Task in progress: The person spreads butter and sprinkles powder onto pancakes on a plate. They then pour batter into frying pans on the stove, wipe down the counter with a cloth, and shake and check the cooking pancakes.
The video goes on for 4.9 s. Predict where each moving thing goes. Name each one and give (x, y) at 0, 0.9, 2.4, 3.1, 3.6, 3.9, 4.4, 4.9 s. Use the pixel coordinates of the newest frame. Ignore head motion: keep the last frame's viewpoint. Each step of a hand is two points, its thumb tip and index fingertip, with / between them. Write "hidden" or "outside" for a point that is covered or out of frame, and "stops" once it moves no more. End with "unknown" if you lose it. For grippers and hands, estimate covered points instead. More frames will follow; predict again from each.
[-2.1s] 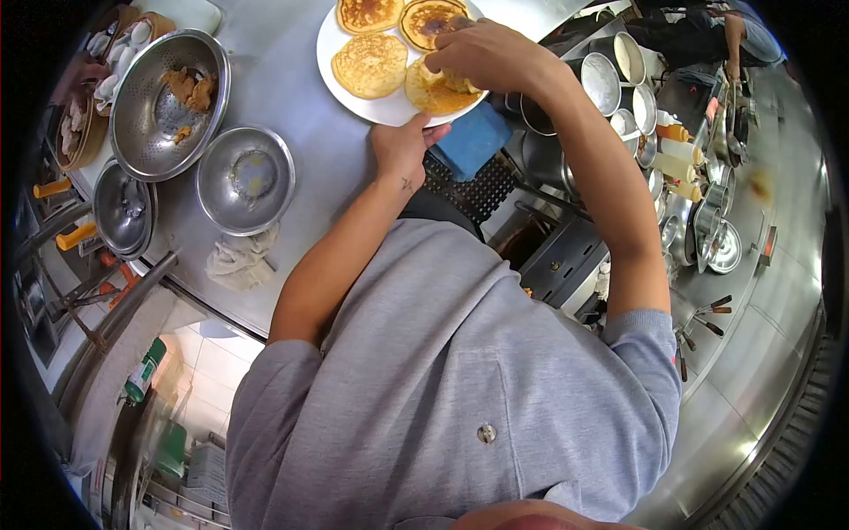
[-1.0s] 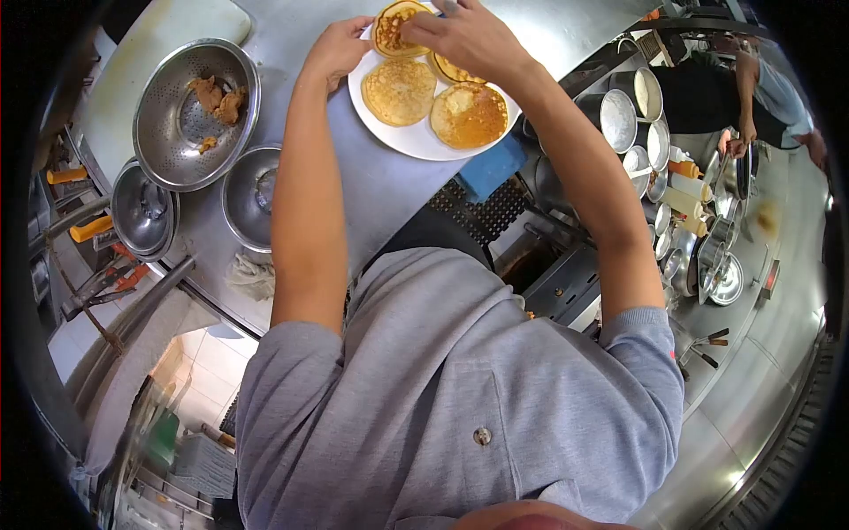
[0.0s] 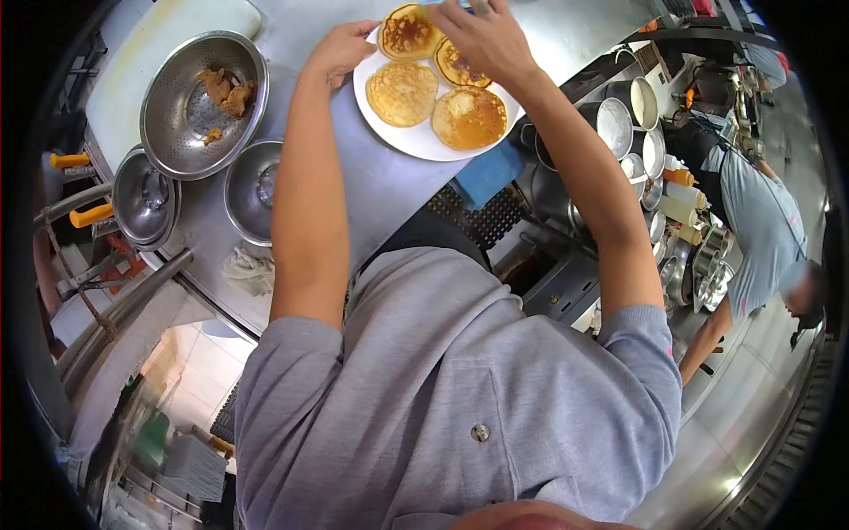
butter block in gold wrapper: (444, 13) (412, 28) (391, 106) (260, 199) stops
plastic tub of brown powder: hidden hidden outside outside outside outside hidden (428, 46)
yellow round lid: hidden hidden outside outside outside outside outside (536, 21)
left hand: (381, 46)/(390, 28) (381, 48)/(391, 29) (233, 235)/(222, 228) (268, 169)/(249, 165) outside outside outside (260, 104)/(314, 52)
right hand: (450, 26)/(435, 9) (429, 50)/(416, 36) (416, 112)/(408, 77) outside outside outside outside (536, 90)/(536, 70)

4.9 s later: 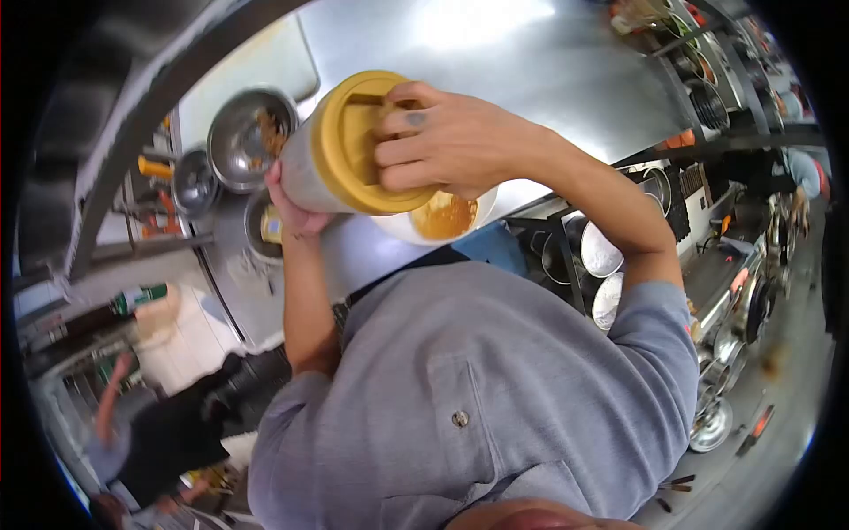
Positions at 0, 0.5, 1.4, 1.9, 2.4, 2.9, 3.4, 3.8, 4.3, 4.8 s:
plastic tub of brown powder: (325, 159) (334, 228) (329, 236) (335, 230) (315, 231) (302, 236) (298, 234) (290, 233) (291, 235) (297, 236)
yellow round lid: (378, 142) (502, 101) (510, 106) stops
left hand: (271, 162)/(316, 135) (274, 229)/(299, 196) (270, 254)/(296, 221) (276, 238)/(311, 210) (262, 248)/(302, 213) (260, 257)/(293, 222) (257, 263)/(288, 226) (251, 263)/(282, 226) (252, 268)/(282, 227) (250, 263)/(292, 226)
right hand: (426, 191)/(408, 175) (505, 121)/(498, 97) (335, 275)/(326, 273) (354, 219)/(348, 208) (450, 179)/(445, 174) (477, 142)/(472, 140) (460, 131)/(454, 129) (426, 98)/(417, 94) (410, 129)/(406, 126) (402, 154)/(394, 147)

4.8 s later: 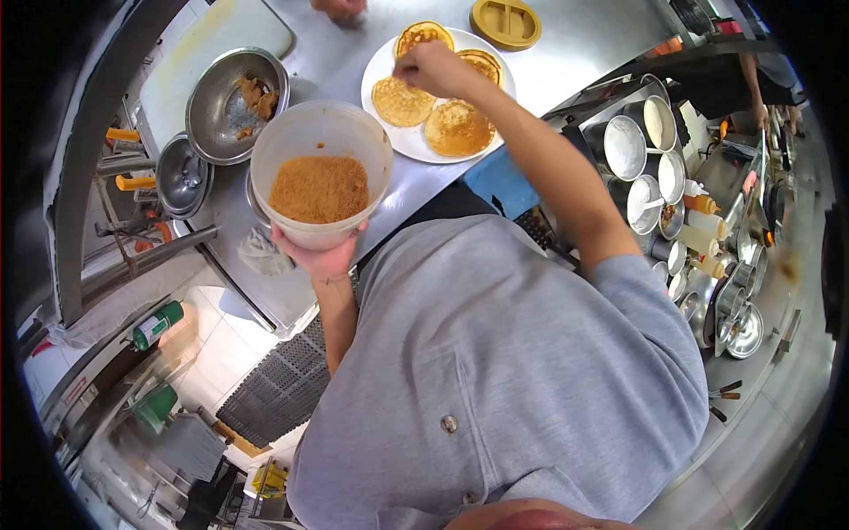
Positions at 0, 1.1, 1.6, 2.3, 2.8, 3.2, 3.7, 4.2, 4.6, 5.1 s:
white plate of pancakes: (438, 95) (438, 95) (438, 95) (438, 95) (438, 95) (437, 93) (405, 3) stops
plastic tub of brown powder: (321, 171) (337, 176) (364, 176) (350, 207) (343, 225) (321, 264) (282, 245) (425, 216) (382, 130) (387, 119)
left hand: (265, 232)/(303, 180) (277, 227)/(307, 183) (305, 226)/(331, 184) (303, 268)/(319, 218) (306, 269)/(318, 227) (287, 250)/(310, 209) (270, 214)/(305, 185) (362, 194)/(408, 186) (368, 215)/(374, 215) (455, 304)/(455, 294)
right hand: (409, 77)/(399, 73) (459, 87)/(428, 80) (377, 220)/(373, 220) (424, 74)/(419, 69) (484, 43)/(485, 36) (490, 145)/(478, 153) (476, 65)/(457, 63) (503, 270)/(483, 255) (415, 161)/(419, 164) (439, 399)/(436, 400)

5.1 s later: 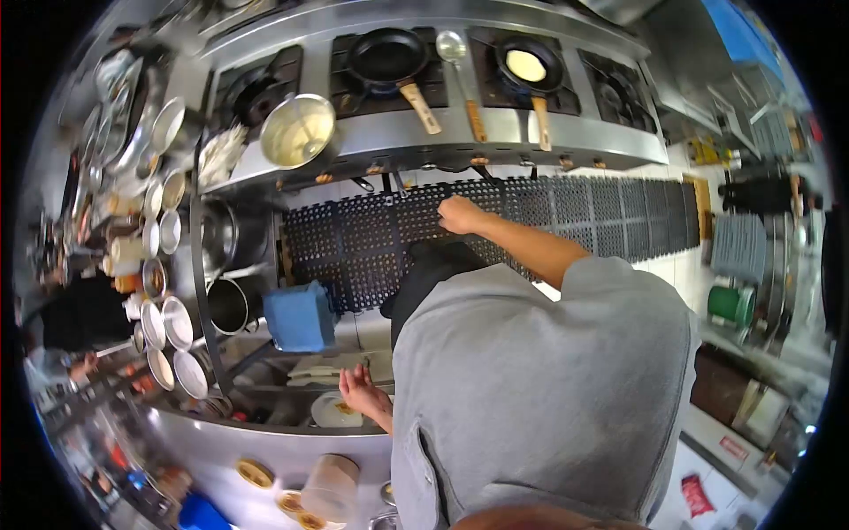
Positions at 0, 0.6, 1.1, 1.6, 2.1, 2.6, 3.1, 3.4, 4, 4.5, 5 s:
butter block in gold wrapper: (404, 490) (404, 490) (398, 485) (347, 391) (383, 49) (372, 56) (396, 45) (317, 100) (405, 506) (414, 490) (407, 488)
left hand: (344, 372)/(343, 369) (350, 403)/(344, 405) (413, 481)/(395, 493) (370, 401)/(327, 400) (420, 129)/(399, 127) (426, 115)/(428, 119) (418, 132)/(414, 134) (348, 179)/(328, 179) (412, 506)/(411, 507) (410, 499)/(419, 497) (395, 515)/(400, 518)
right hand: (439, 224)/(445, 218) (373, 262)/(340, 267) (356, 336)/(340, 344) (353, 374)/(332, 365) (379, 49)/(380, 35) (375, 55)/(372, 44) (395, 45)/(390, 31) (315, 99)/(303, 96) (343, 389)/(337, 387) (340, 309)/(337, 306) (301, 109)/(297, 108)

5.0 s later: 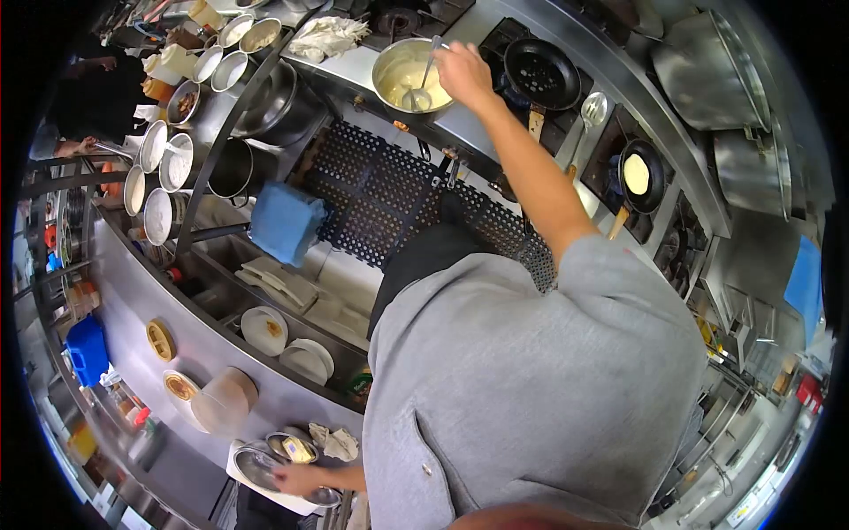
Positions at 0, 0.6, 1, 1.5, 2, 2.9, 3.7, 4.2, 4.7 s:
steel pot of batter: (414, 77) (412, 77) (416, 81) (437, 81) (484, 56) (478, 43) (438, 90) (432, 98) (433, 97)
metal ladle: (418, 97) (423, 92) (428, 69) (427, 107) (476, 76) (547, 64) (543, 72) (545, 65) (550, 62)
left hand: (272, 463)/(274, 468) (402, 97)/(374, 90) (378, 79)/(372, 88) (403, 68)/(393, 81) (446, 35)/(433, 48) (443, 29)/(438, 41) (404, 91)/(398, 101) (398, 100)/(392, 109) (400, 99)/(396, 108)
right hand: (443, 63)/(440, 58) (448, 70)/(451, 67) (458, 80)/(461, 77) (462, 114)/(467, 112) (542, 87)/(540, 91) (577, 86)/(580, 90) (570, 101)/(572, 101) (571, 99)/(573, 99) (576, 99)/(578, 98)

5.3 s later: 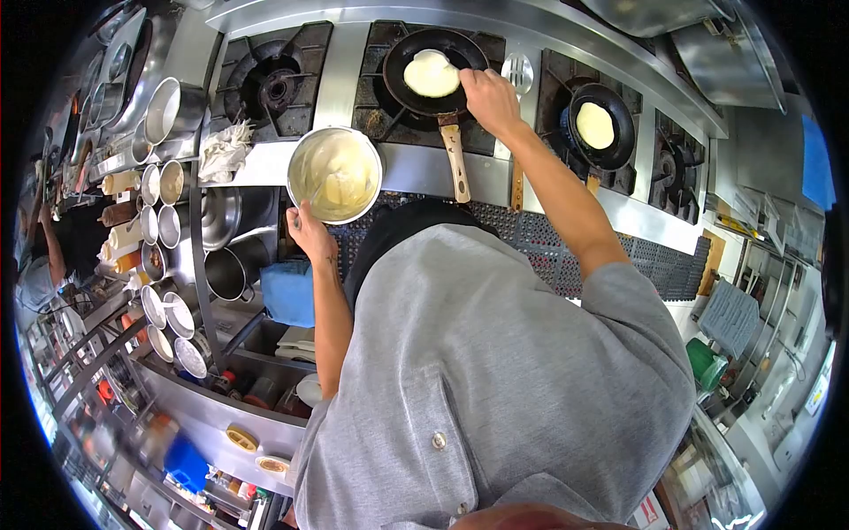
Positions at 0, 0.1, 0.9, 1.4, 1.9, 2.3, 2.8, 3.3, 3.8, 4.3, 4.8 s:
steel pot of batter: (334, 175) (335, 175) (336, 175) (336, 176) (336, 177) (337, 177) (331, 181) (287, 245) (291, 224) (302, 271) (302, 271)
metal ladle: (431, 61) (436, 58) (444, 56) (429, 53) (430, 56) (452, 49) (336, 153) (300, 261) stops
left hand: (305, 201)/(306, 213) (303, 201)/(306, 210) (303, 203)/(308, 209) (308, 202)/(313, 209) (316, 214)/(318, 218) (321, 228)/(319, 234) (333, 212)/(331, 209) (304, 256)/(302, 251) (317, 219)/(324, 216) (345, 416)/(343, 405) (398, 458)/(397, 463)
right hand: (470, 84)/(472, 83) (476, 83)/(477, 83) (481, 80)/(482, 80) (467, 76)/(468, 73) (466, 73)/(466, 71) (499, 70)/(501, 74) (402, 137)/(406, 138) (421, 192)/(428, 189) (419, 256)/(400, 241) (405, 287)/(406, 273) (369, 434)/(358, 441)

